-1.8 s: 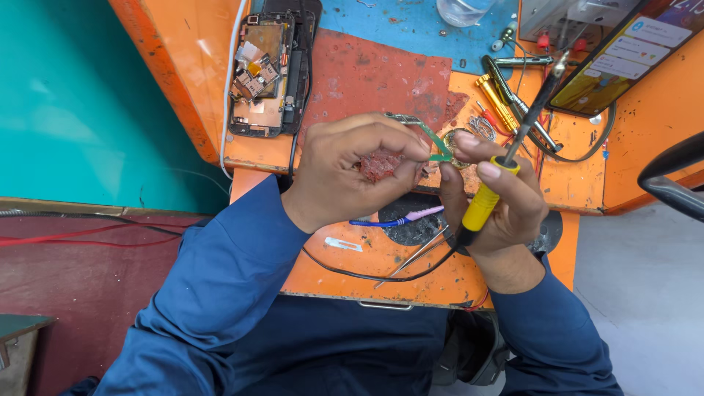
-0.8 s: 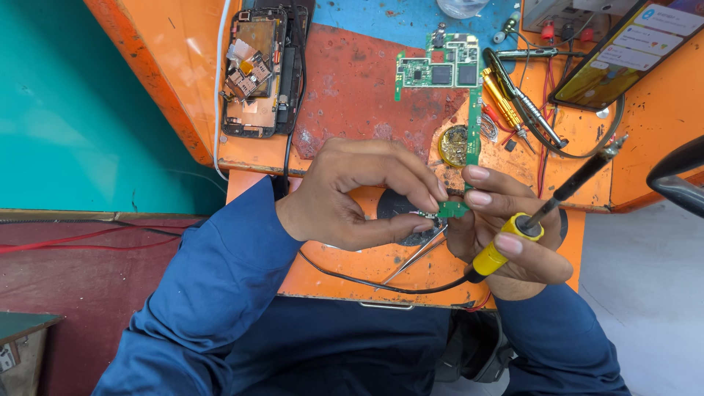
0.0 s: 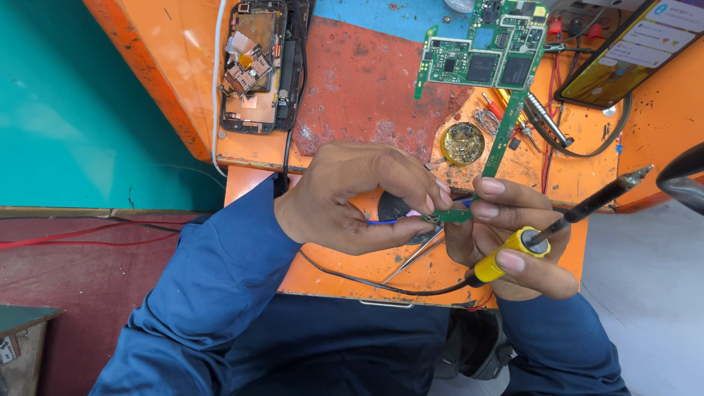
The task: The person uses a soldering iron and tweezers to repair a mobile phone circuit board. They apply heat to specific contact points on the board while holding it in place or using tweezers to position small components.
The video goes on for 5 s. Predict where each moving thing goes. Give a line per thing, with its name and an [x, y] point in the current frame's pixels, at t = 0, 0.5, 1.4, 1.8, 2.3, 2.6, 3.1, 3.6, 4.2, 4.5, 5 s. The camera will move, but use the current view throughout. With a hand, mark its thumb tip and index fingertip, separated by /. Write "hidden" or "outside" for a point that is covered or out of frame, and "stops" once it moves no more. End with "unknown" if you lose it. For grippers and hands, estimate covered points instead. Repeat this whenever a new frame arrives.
yellow-handled soldering iron: [529, 243] [527, 234] [527, 201] [497, 219] [467, 204] [465, 201] stops
green phone circuit board: [512, 110] [459, 139] [413, 161] [409, 146] stops
left hand: [430, 229]/[424, 204] [433, 237]/[434, 220] [402, 164]/[401, 148] [386, 129]/[385, 105] [389, 128]/[392, 102] stops
right hand: [456, 216]/[513, 215] [453, 214]/[513, 235] [481, 205]/[521, 195] [482, 226]/[527, 202] [446, 209]/[483, 186] [449, 203]/[482, 183] stops

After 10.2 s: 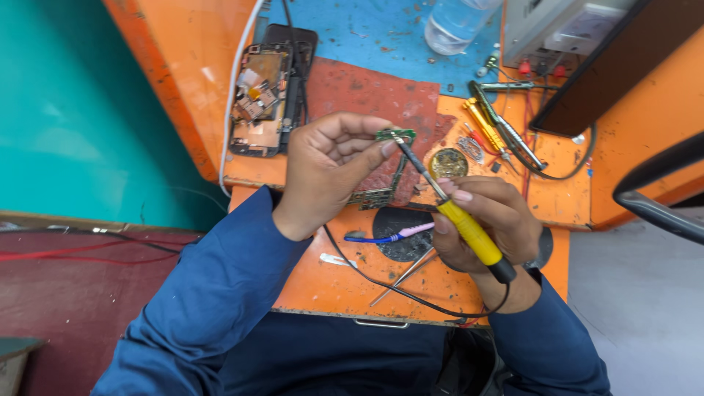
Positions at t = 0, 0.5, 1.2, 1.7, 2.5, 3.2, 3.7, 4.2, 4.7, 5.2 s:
yellow-handled soldering iron: [451, 210] [457, 207] [450, 208] [448, 208] [450, 206] [449, 207] [448, 208] [450, 208] [450, 208] [488, 197]
left hand: [384, 150]/[383, 127] [389, 147]/[386, 128] [385, 148]/[385, 128] [383, 148]/[385, 127] [384, 148]/[384, 127] [385, 147]/[384, 126] [384, 147]/[384, 128] [384, 149]/[384, 128] [384, 149]/[384, 130] [390, 159]/[392, 140]
right hand: [434, 213]/[463, 193] [442, 209]/[467, 189] [435, 209]/[461, 192] [433, 211]/[461, 191] [437, 210]/[463, 191] [437, 210]/[463, 191] [435, 212]/[461, 191] [437, 212]/[464, 193] [437, 212]/[465, 192] [468, 221]/[491, 186]

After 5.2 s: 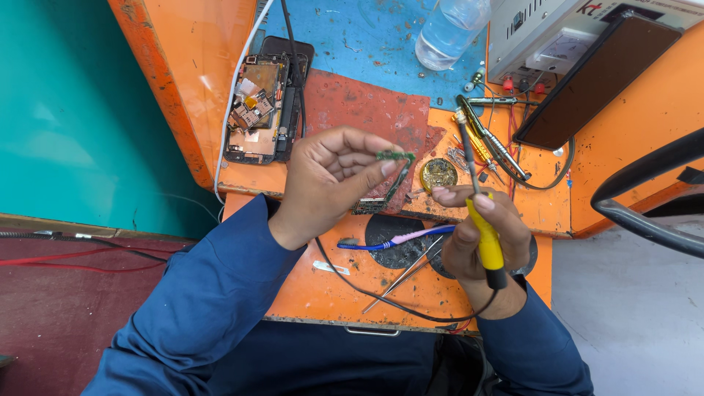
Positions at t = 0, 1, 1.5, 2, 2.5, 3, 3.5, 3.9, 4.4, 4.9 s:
yellow-handled soldering iron: [480, 206] [461, 185] [472, 171] [492, 162] [496, 195] [482, 189] [479, 191] [486, 191] [473, 206] [463, 206]
green phone circuit board: [397, 183] [420, 185] [413, 197] [395, 173] [389, 175] [391, 180] [390, 182] [392, 181] [399, 187] [397, 188]
left hand: [386, 169]/[388, 150] [404, 206]/[417, 171] [410, 226]/[444, 172] [393, 179]/[407, 122] [384, 154]/[399, 113] [382, 149]/[402, 118] [389, 165]/[403, 120] [390, 166]/[404, 121] [390, 170]/[414, 129] [389, 168]/[413, 130]
right hand: [460, 229]/[482, 196] [431, 201]/[465, 179] [440, 187]/[471, 157] [484, 171]/[496, 143] [490, 190]/[473, 183] [474, 180]/[459, 175] [473, 182]/[460, 177] [484, 183]/[470, 172] [470, 213]/[489, 192] [459, 214]/[478, 194]

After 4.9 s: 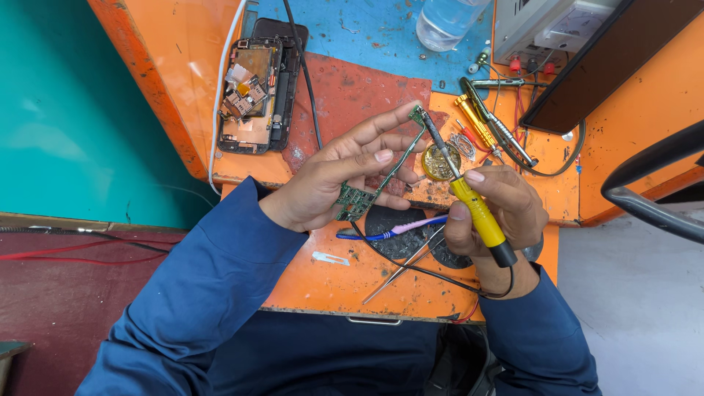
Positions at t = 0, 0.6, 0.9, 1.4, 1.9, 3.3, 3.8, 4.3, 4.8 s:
green phone circuit board: [394, 171] [392, 169] [394, 160] [395, 149] stops
right hand: [459, 197]/[479, 175] [459, 198]/[478, 174] [460, 199]/[478, 173] [469, 200]/[489, 164] [464, 196]/[484, 169] [455, 196]/[478, 174] stops

